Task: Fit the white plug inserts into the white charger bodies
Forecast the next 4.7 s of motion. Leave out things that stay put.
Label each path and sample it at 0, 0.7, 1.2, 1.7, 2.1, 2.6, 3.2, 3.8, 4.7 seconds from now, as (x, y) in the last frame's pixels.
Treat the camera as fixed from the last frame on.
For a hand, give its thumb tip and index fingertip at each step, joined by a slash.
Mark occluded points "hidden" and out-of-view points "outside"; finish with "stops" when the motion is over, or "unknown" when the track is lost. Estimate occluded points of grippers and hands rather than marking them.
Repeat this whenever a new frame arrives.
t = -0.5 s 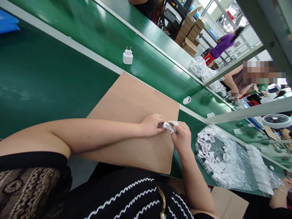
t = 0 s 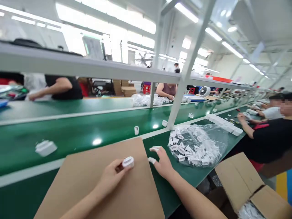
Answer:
white charger body: (127, 162) (105, 138) stops
white charger body: (136, 130) (136, 130) (126, 133) (139, 165) (135, 164) (137, 165) (135, 166) (137, 166) (135, 155)
white plug insert: (129, 160) (104, 135) stops
white plug insert: hidden hidden (161, 147) (156, 155) (151, 157) (150, 153) (146, 161) (144, 162) (137, 152)
left hand: (129, 163)/(128, 161) (123, 135)/(117, 125) (125, 133)/(122, 129) (141, 169)/(141, 157) (139, 168)/(139, 162) (139, 168)/(139, 164) (139, 168)/(138, 165) (138, 168)/(138, 167) (138, 157)/(137, 153)
right hand: (150, 157)/(149, 148) (173, 150)/(170, 147) (167, 150)/(166, 147) (153, 157)/(153, 152) (142, 161)/(143, 154) (138, 156)/(139, 150) (143, 162)/(133, 162) (143, 161)/(132, 161) (153, 154)/(150, 149)

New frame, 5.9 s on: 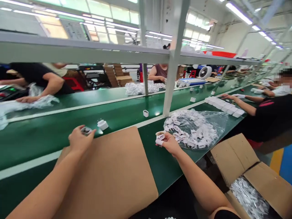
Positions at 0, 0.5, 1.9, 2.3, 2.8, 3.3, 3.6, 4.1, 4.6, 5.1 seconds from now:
white charger body: hidden (108, 154) (88, 160) (86, 161) (89, 162) (88, 163) (87, 164) (90, 164) (87, 165) (66, 138)
white plug insert: (160, 140) (138, 143) (136, 146) (135, 148) (135, 145) (134, 148) (134, 150) (134, 149) (134, 151) (111, 125)
right hand: (155, 141)/(156, 133) (133, 143)/(135, 139) (137, 147)/(127, 147) (135, 149)/(127, 148) (127, 148)/(128, 145) (130, 149)/(127, 149) (133, 150)/(129, 153) (134, 148)/(129, 150) (133, 150)/(132, 154) (161, 132)/(163, 126)

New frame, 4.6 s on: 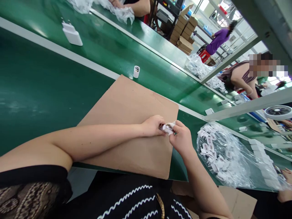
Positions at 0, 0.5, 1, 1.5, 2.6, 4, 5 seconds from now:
white charger body: (162, 127) (194, 96) (204, 87) stops
white charger body: (136, 72) (136, 72) (129, 63) (163, 84) (165, 127) (158, 90) (132, 69)
white charger body: (209, 111) (209, 111) (209, 111) (209, 111) (209, 111) (209, 111) (173, 122)
white plug insert: (167, 128) (189, 92) (116, 37) stops
white plug insert: hidden hidden hidden (213, 144) (170, 127) (159, 86) (132, 64)
white plug insert: hidden hidden hidden hidden hidden (205, 145) (194, 135)
left hand: (167, 134)/(162, 130) (162, 97)/(159, 93) (135, 70)/(122, 56) (159, 85)/(157, 82) (171, 132)/(170, 129) (162, 94)/(160, 89) (176, 127)/(173, 121)
right hand: (171, 131)/(169, 132) (197, 134)/(201, 131) (205, 144)/(204, 140) (209, 143)/(214, 140) (179, 133)/(172, 125) (207, 147)/(208, 142) (192, 133)/(189, 131)

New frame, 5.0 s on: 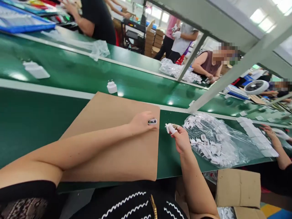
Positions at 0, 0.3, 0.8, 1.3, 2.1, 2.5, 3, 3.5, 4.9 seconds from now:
white charger body: (152, 122) (155, 132) (162, 133) (162, 133) (146, 129) (141, 126) (126, 89) (114, 85) (114, 85)
white charger body: hidden (177, 101) (177, 101) (177, 101) (177, 101) (177, 101) (177, 101) (163, 99) (144, 128)
white plug insert: (169, 128) (169, 129) (164, 131) (163, 132) (148, 128) (143, 125) (127, 87) (113, 81) (113, 81)
white plug insert: hidden hidden hidden hidden hidden hidden hidden (203, 131) (141, 127)
left hand: (157, 126)/(154, 121) (151, 137)/(151, 129) (150, 134)/(148, 135) (149, 134)/(147, 135) (150, 135)/(146, 136) (151, 137)/(150, 134) (139, 93)/(134, 91) (159, 101)/(156, 98) (153, 132)/(150, 131)
right hand: (169, 126)/(169, 125) (160, 127)/(161, 123) (152, 129)/(147, 124) (153, 130)/(146, 126) (153, 134)/(147, 131) (154, 129)/(156, 121) (193, 130)/(192, 126) (194, 134)/(193, 128) (156, 128)/(148, 123)

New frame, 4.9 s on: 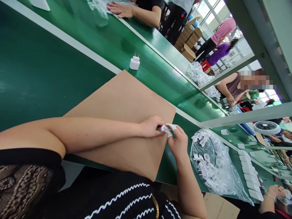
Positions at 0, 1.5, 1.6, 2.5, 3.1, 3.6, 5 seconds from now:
white charger body: (161, 128) (169, 91) (168, 91) (164, 82) (89, 30) stops
white charger body: hidden (279, 165) (279, 165) (279, 165) (279, 165) (279, 165) (172, 133)
white plug insert: (165, 129) (163, 85) (162, 85) (156, 79) (149, 74) stops
white plug insert: hidden hidden hidden hidden (203, 147) (174, 136) (178, 135)
clear plastic bag of white plug inserts: (215, 164) (206, 161) (207, 162) (221, 168) stops
left hand: (165, 134)/(163, 132) (161, 90)/(156, 78) (161, 90)/(156, 78) (157, 83)/(151, 65) (168, 98)/(171, 90) (189, 115)/(195, 108) (171, 136)/(168, 132)
right hand: (171, 133)/(165, 124) (238, 183)/(239, 187) unknown

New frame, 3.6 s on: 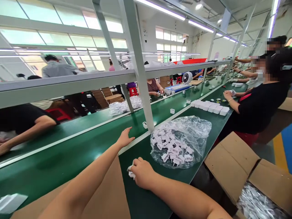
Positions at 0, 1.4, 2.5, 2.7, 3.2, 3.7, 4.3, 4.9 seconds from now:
white charger body: (145, 125) (96, 194) (95, 197) (95, 196) (97, 194) (100, 193) (106, 189) (86, 155)
white plug insert: (131, 172) (108, 183) (103, 188) (106, 188) (108, 185) (107, 187) (116, 181) (86, 153)
left hand: (133, 137)/(132, 127) (119, 184)/(118, 182) (116, 187)/(117, 187) (116, 187)/(116, 188) (116, 188)/(116, 189) (116, 189)/(117, 189) (118, 187)/(119, 188) (95, 155)/(93, 153)
right hand: (134, 177)/(130, 172) (119, 176)/(114, 174) (117, 177)/(110, 177) (119, 178)/(110, 181) (122, 175)/(113, 179) (121, 177)/(114, 181) (123, 180)/(117, 181) (164, 147)/(161, 146)

